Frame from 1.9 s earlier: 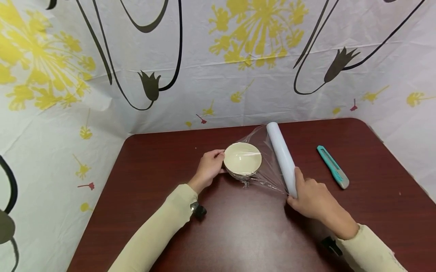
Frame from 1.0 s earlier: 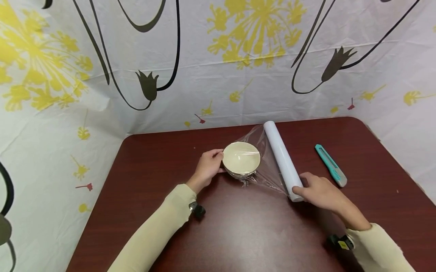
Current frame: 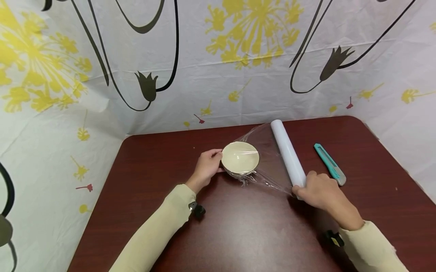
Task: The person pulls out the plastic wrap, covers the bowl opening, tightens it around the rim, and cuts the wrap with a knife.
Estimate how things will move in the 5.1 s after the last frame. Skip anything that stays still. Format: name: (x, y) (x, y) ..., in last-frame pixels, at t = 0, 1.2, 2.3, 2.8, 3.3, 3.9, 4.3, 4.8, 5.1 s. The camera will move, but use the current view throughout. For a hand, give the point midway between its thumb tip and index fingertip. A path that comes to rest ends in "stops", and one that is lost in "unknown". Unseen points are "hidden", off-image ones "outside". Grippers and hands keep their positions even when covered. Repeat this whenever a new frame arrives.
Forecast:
teal utility knife: (330, 164) (330, 164) hidden hidden (321, 161) (316, 150) stops
right hand: (307, 187) (309, 177) unknown

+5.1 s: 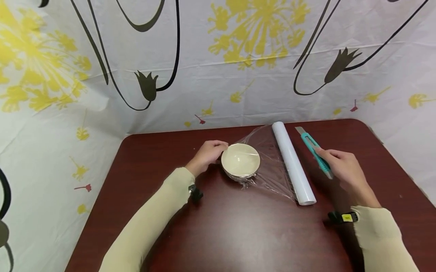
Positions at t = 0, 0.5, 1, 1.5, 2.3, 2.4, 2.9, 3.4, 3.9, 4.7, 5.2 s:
teal utility knife: (317, 154) (308, 152) (302, 149) (296, 147) (284, 142) (283, 142) (280, 143) (279, 144) (279, 144) (281, 148) (286, 151)
left hand: (232, 145) (246, 136) (257, 130) (259, 129) (261, 133) (261, 132) (263, 129) (264, 127) (263, 125) stops
right hand: (322, 155) (312, 148) (305, 146) (299, 144) (286, 141) (285, 141) (282, 141) (282, 143) (283, 143) (284, 147) (288, 151)

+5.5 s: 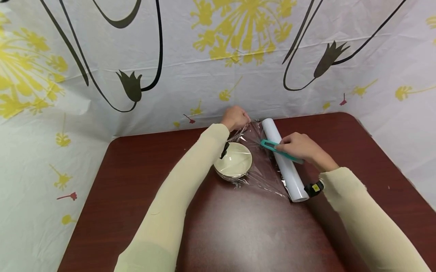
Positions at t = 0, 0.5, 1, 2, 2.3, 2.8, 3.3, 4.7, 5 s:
teal utility knife: (281, 150) (285, 155) (290, 159) (316, 190) (320, 196) (324, 203) (327, 208) (306, 168) (305, 155)
left hand: (253, 121) (252, 121) (251, 119) (251, 120) (250, 120) (250, 120) (245, 124) (219, 154) (218, 155)
right hand: (281, 151) (286, 154) (290, 158) (322, 188) (327, 194) (331, 202) (337, 207) (307, 167) (306, 152)

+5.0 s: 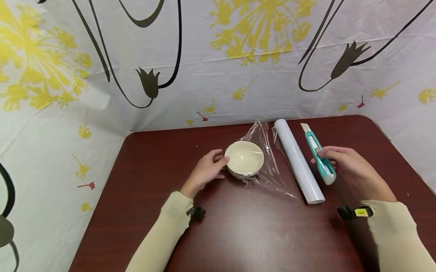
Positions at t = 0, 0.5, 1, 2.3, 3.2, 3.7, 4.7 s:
teal utility knife: (320, 156) (330, 149) (330, 149) (330, 156) stops
right hand: (320, 153) (328, 143) (330, 144) (337, 148) stops

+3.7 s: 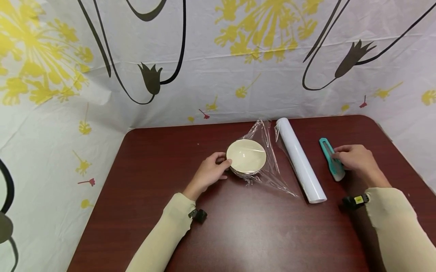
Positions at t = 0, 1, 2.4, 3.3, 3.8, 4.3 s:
clear sheet of plastic wrap: (263, 157) (263, 157) (258, 154) (255, 153) stops
right hand: (339, 154) (339, 150) (273, 175) (267, 169) (259, 170) (264, 166)

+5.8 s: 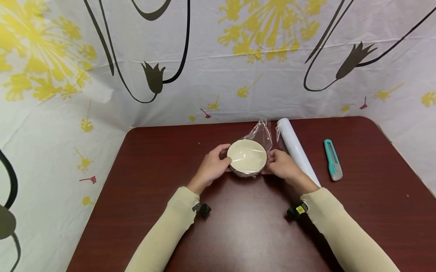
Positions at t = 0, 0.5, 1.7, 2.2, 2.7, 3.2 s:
right hand: (269, 164) (278, 144) (263, 147) (264, 147) (260, 143) (265, 144)

